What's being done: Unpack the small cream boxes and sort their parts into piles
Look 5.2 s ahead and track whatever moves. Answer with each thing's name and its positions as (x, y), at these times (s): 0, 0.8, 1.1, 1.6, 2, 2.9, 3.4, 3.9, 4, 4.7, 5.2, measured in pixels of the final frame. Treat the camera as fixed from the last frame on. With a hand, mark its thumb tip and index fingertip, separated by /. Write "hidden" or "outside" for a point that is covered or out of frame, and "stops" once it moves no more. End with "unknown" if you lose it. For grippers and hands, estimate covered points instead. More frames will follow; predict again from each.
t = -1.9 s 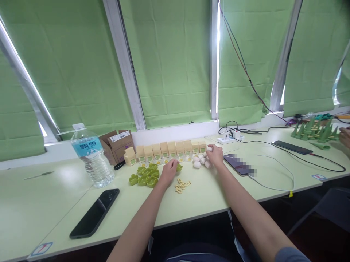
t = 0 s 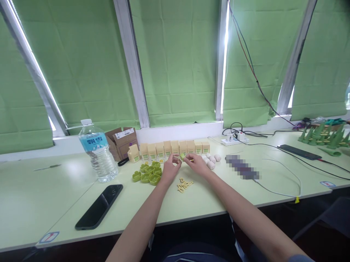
green plastic cup: (183, 156) (184, 159) (184, 160) (183, 160) (183, 161) (184, 162) (178, 159) (173, 152) (170, 149) (134, 165) (133, 163)
small yellow pegs: hidden hidden hidden hidden hidden (187, 160) (185, 167) (183, 176) (182, 175) (182, 175) (181, 172)
left hand: (182, 162)/(180, 157) (181, 163)/(182, 162) (182, 163)/(182, 163) (182, 165)/(182, 159) (185, 166)/(184, 157) (186, 167)/(186, 158) (181, 164)/(178, 157) (179, 156)/(174, 151) (172, 153)/(168, 147) (137, 165)/(132, 162) (139, 161)/(137, 163)
right hand: (184, 158)/(185, 162) (183, 163)/(188, 166) (183, 164)/(188, 167) (183, 163)/(187, 166) (185, 159)/(183, 164) (188, 163)/(187, 164) (188, 168)/(186, 169) (185, 175)/(184, 178) (185, 175)/(183, 178) (185, 175)/(182, 177) (185, 170)/(182, 172)

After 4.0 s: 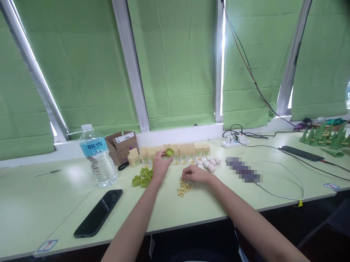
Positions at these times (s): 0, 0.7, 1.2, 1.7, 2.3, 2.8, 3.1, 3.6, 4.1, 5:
small cream box: (199, 150) (199, 150) (199, 150) (198, 149) (198, 138) (178, 165) stops
green plastic cup: (170, 152) (135, 169) (133, 167) hidden hidden hidden hidden hidden hidden hidden
left hand: (172, 156)/(167, 151) (137, 170)/(132, 166) (139, 165)/(137, 167) (184, 166)/(185, 170) (181, 167)/(183, 171) (172, 159)/(177, 161) (177, 160)/(174, 159) (179, 169)/(179, 158) (176, 172)/(181, 159) (179, 170)/(178, 159)
right hand: (185, 178)/(183, 182) (186, 179)/(183, 181) (185, 174)/(182, 176) (201, 148)/(198, 143) (198, 139)/(198, 130) (177, 167)/(175, 156) (184, 160)/(183, 154) (185, 161)/(182, 158) (187, 165)/(181, 158) (191, 159)/(186, 158)

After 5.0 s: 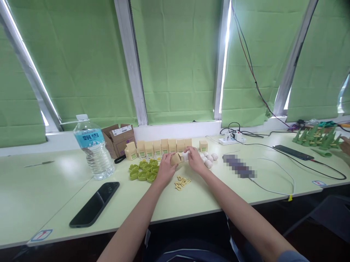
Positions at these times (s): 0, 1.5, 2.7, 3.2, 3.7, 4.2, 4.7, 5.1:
small cream box: (175, 159) (175, 160) (170, 153) (170, 152) (175, 154) (199, 136) (195, 142) (195, 145)
left hand: (177, 165)/(176, 154) (176, 166)/(177, 155) (174, 158)/(166, 149) (172, 155)/(166, 148) (166, 152)/(172, 159) (176, 158)/(179, 158) (177, 159)/(180, 160) (177, 160)/(180, 161)
right hand: (189, 155)/(184, 153) (183, 158)/(181, 160) (180, 159)/(180, 162) (179, 162)/(179, 164) (178, 160)/(178, 148) (200, 140)/(203, 134) (198, 144)/(196, 139) (196, 142)/(199, 134)

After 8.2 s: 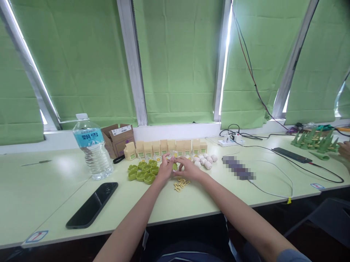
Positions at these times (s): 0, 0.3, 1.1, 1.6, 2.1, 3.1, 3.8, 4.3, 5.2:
green plastic cup: (175, 167) (174, 161) (174, 163) (175, 162) (180, 158) (177, 168) hidden hidden hidden
clear plastic lid: (170, 157) (162, 151) (129, 155) hidden hidden hidden hidden hidden hidden
left hand: (174, 156)/(171, 154) (165, 148)/(163, 145) (134, 160)/(134, 162) (141, 153)/(142, 151) (179, 158)/(180, 155) (177, 159)/(179, 161) (176, 161)/(179, 161) stops
right hand: (174, 174)/(170, 162) (174, 167)/(174, 158) (174, 170)/(174, 161) (174, 169)/(174, 159) (179, 162)/(179, 151) (176, 165)/(175, 160) (178, 166)/(176, 162) (179, 169)/(177, 163) (179, 168)/(177, 164)

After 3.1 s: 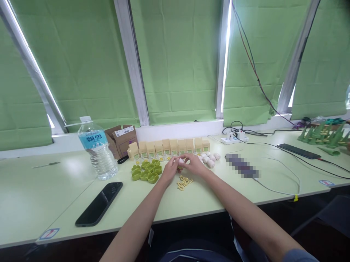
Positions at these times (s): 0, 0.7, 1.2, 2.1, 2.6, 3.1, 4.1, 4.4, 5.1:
green plastic cup: (179, 167) hidden hidden hidden (180, 166) (182, 163) (183, 165) (183, 162) (188, 157)
white egg-shaped piece: (182, 161) (180, 163) (182, 163) (182, 164) (184, 159) (206, 146) (213, 150) (217, 155) (217, 155)
right hand: (179, 164)/(178, 159) (180, 165)/(178, 161) (181, 167)/(179, 162) (182, 167)/(179, 163) (182, 161)/(182, 158) (206, 147)/(205, 143) (211, 149)/(211, 150) (186, 159)/(183, 158) (182, 160)/(184, 161)

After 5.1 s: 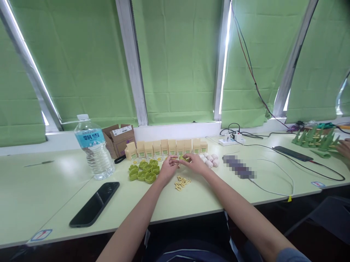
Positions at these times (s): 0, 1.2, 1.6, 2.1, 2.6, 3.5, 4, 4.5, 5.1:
green plastic cup: (186, 158) (182, 160) (181, 160) (184, 159) (180, 161) (178, 161) (174, 158) (177, 160) (144, 167)
small yellow pegs: hidden hidden hidden hidden hidden (190, 155) (181, 175) hidden hidden
left hand: (181, 162)/(179, 159) (179, 164)/(179, 164) (180, 164)/(179, 166) (182, 167)/(181, 156) (180, 167)/(182, 158) (181, 167)/(179, 160) (177, 163)/(173, 155) (180, 164)/(177, 157) (153, 169)/(147, 169)
right hand: (180, 161)/(182, 162) (180, 160)/(183, 164) (179, 162)/(183, 165) (180, 161)/(182, 164) (182, 162)/(180, 163) (186, 156)/(186, 158) (183, 172)/(183, 177) (180, 164)/(182, 158) (182, 161)/(181, 165)

